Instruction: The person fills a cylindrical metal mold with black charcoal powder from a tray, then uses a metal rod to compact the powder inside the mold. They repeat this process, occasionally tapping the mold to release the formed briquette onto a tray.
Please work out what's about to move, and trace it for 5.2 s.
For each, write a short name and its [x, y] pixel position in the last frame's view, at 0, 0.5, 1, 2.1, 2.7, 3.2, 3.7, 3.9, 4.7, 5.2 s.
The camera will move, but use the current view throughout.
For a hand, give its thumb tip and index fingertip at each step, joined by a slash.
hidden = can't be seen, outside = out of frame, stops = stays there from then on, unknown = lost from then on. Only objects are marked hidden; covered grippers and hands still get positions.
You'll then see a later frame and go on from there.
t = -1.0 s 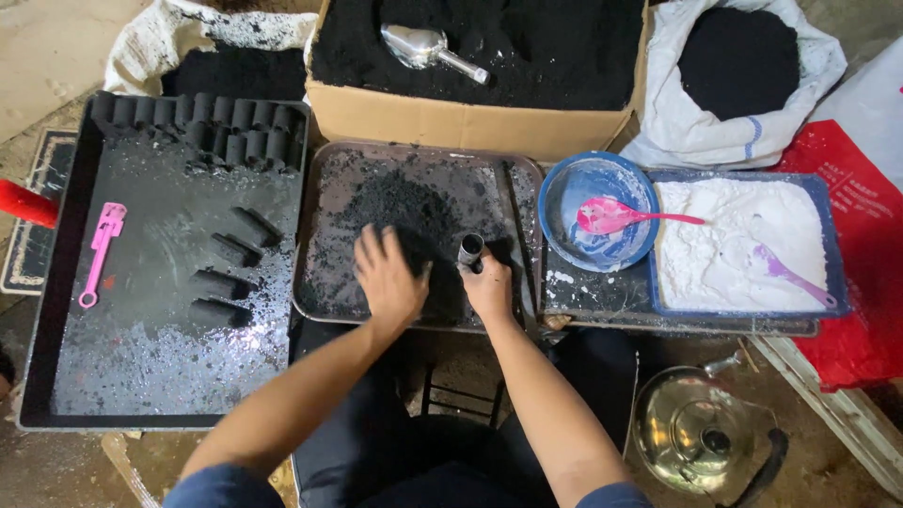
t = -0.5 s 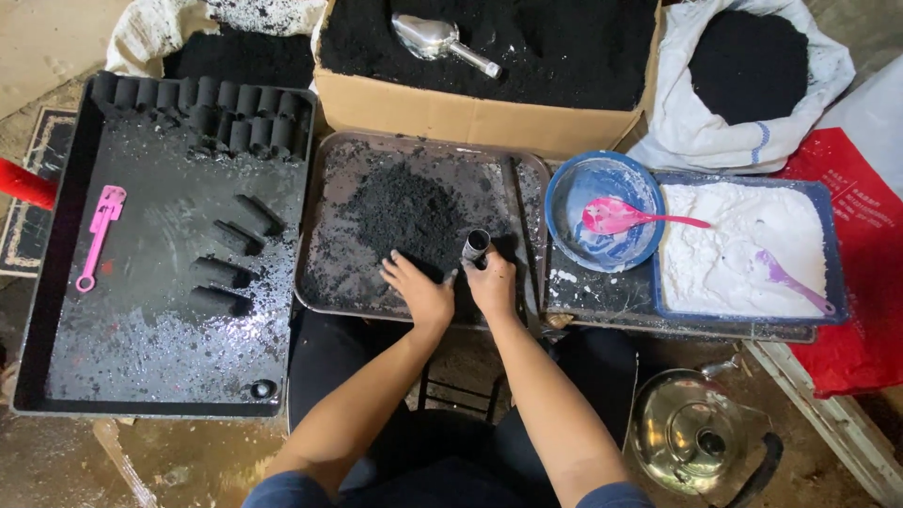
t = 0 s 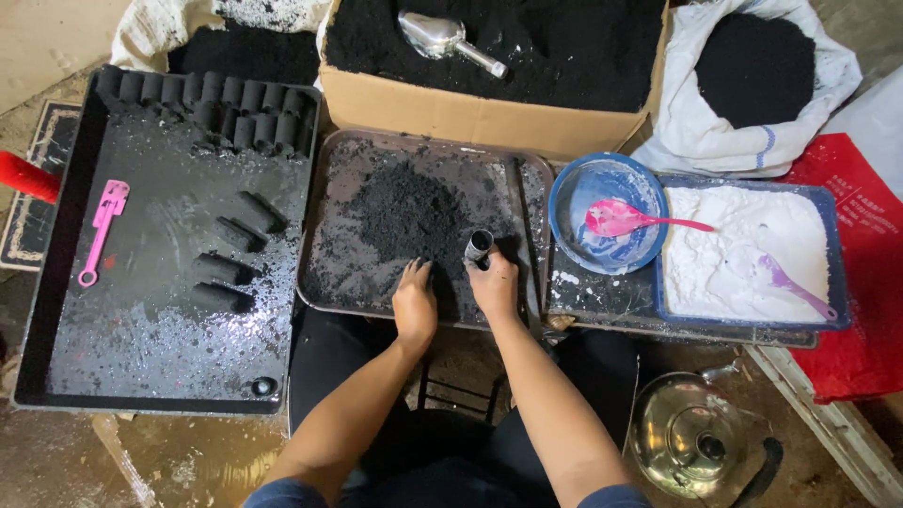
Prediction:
left hand: [427, 277]/[429, 263] [444, 247]/[461, 235] [472, 225]/[491, 224] [475, 228]/[491, 231] [475, 225]/[501, 220] [421, 308]/[389, 282] [422, 270]/[422, 239] [450, 285]/[459, 247] [431, 302]/[436, 260] [451, 280]/[409, 248]

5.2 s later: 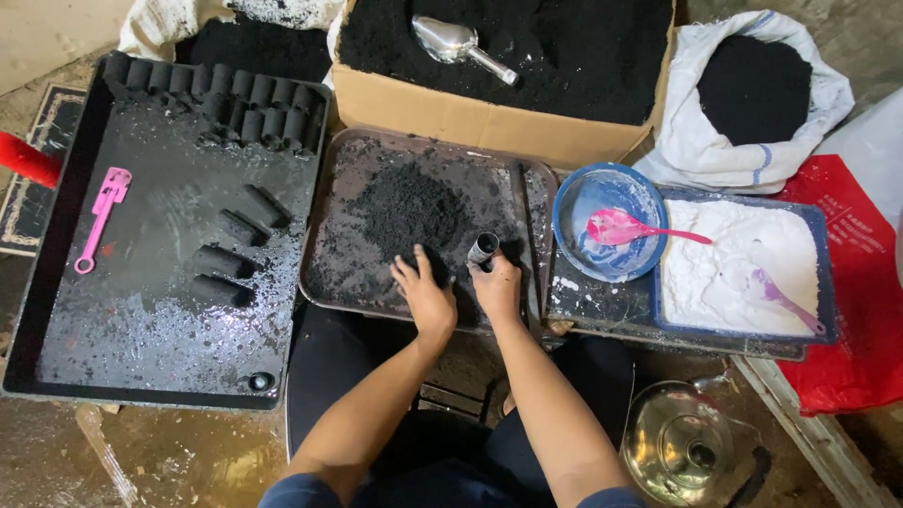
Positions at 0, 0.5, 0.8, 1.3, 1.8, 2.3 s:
left hand: [453, 282]/[413, 248] [418, 281]/[429, 266] [429, 254]/[450, 245] [470, 226]/[484, 234] [482, 231]/[482, 237] [469, 222]/[489, 237]

